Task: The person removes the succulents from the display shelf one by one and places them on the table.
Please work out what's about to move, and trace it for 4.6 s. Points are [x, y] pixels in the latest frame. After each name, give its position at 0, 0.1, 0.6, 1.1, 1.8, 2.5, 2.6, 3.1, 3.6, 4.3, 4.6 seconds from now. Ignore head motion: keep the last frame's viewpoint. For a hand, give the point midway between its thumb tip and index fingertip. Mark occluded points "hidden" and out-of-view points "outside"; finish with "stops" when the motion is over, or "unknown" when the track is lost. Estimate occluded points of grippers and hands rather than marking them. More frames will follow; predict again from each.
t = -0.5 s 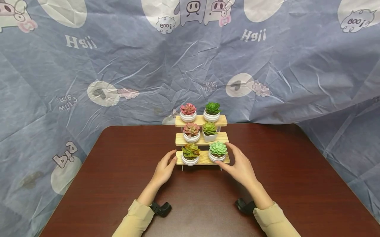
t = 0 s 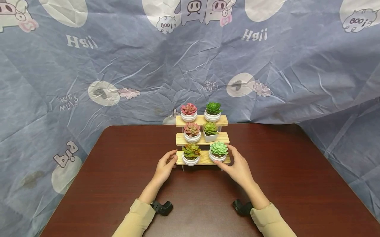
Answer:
mint green succulent in round white pot: [218, 152] [218, 152] [219, 152] [218, 153] [215, 156] [207, 163] [205, 166] [196, 175] [192, 179] [188, 184] [188, 184]
right hand: [224, 154] [224, 154] [224, 155] [224, 156] [220, 159] [212, 166] [210, 168] [201, 177] [198, 181] [194, 186] [194, 186]

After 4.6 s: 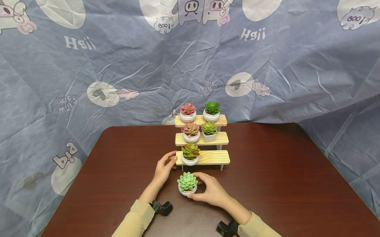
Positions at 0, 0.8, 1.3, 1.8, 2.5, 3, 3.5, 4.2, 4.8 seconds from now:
olive red-tipped succulent in round white pot: [191, 154] [191, 154] [191, 154] [191, 154] [191, 154] [190, 154] [191, 154] [198, 157] [202, 162]
right hand: [193, 186] [193, 186] [193, 186] [205, 172] [201, 156] [198, 157] [197, 157] [204, 161] [208, 166]

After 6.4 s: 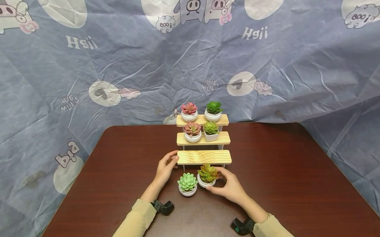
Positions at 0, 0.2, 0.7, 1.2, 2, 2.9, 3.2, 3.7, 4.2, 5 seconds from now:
green succulent in square white pot: [211, 131] [211, 131] [211, 131] [211, 131] [211, 131] [211, 131] [211, 131] [211, 131] [211, 131] [218, 138]
right hand: [213, 179] [213, 180] [213, 182] [213, 183] [218, 167] [220, 142] [220, 137] [217, 133] [216, 131] [222, 139]

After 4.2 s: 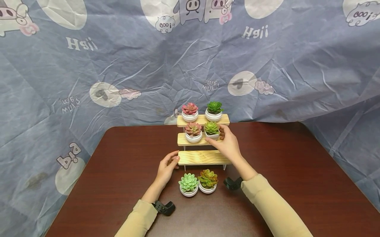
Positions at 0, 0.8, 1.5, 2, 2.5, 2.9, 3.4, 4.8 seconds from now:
green succulent in square white pot: [212, 131] [219, 139] [225, 153] [228, 163] [230, 170] [229, 175] [228, 179] [227, 180]
right hand: [216, 132] [222, 140] [230, 154] [232, 165] [234, 171] [232, 177] [231, 180] [228, 165]

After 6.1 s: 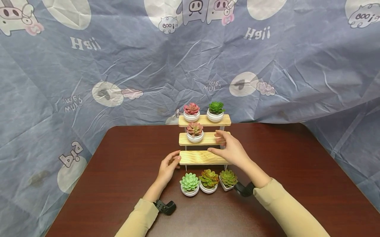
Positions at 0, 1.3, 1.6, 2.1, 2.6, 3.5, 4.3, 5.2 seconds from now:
dusty pink succulent in round white pot: [195, 132] [195, 132] [195, 132] [195, 133] [199, 136] [209, 141] [225, 143] [238, 150]
right hand: [216, 140] [200, 134] [199, 135] [200, 134] [204, 140] [215, 144] [229, 146] [242, 153]

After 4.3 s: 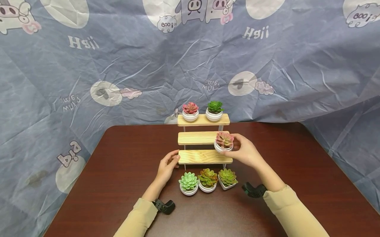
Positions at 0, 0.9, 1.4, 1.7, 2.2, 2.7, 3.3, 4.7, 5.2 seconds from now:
dusty pink succulent in round white pot: [224, 142] [237, 149] [244, 154] [246, 157] [247, 163] [248, 170] [247, 174] stops
right hand: [228, 145] [241, 152] [249, 156] [251, 159] [251, 166] [252, 172] [251, 176] [250, 165] [247, 148]

